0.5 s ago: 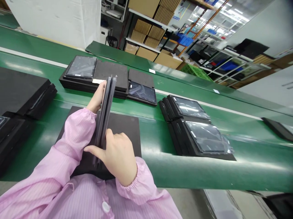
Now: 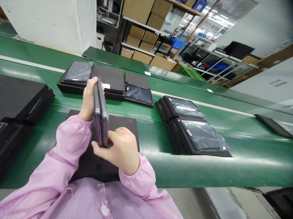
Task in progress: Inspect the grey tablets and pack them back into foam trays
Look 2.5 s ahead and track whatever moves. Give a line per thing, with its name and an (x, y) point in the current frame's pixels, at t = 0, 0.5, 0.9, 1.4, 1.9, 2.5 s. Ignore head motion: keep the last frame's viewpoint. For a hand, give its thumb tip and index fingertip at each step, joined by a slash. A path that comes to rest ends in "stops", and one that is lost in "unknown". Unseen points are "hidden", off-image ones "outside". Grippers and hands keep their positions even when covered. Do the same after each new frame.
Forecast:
pair of grey tablets held together: (101, 113) (112, 116) (108, 116) (106, 128) (118, 141) (113, 130)
right hand: (95, 139)/(108, 148) (95, 143)/(109, 142) (95, 143)/(116, 141) (102, 179)/(117, 147) (116, 165)/(118, 131) (103, 160)/(115, 135)

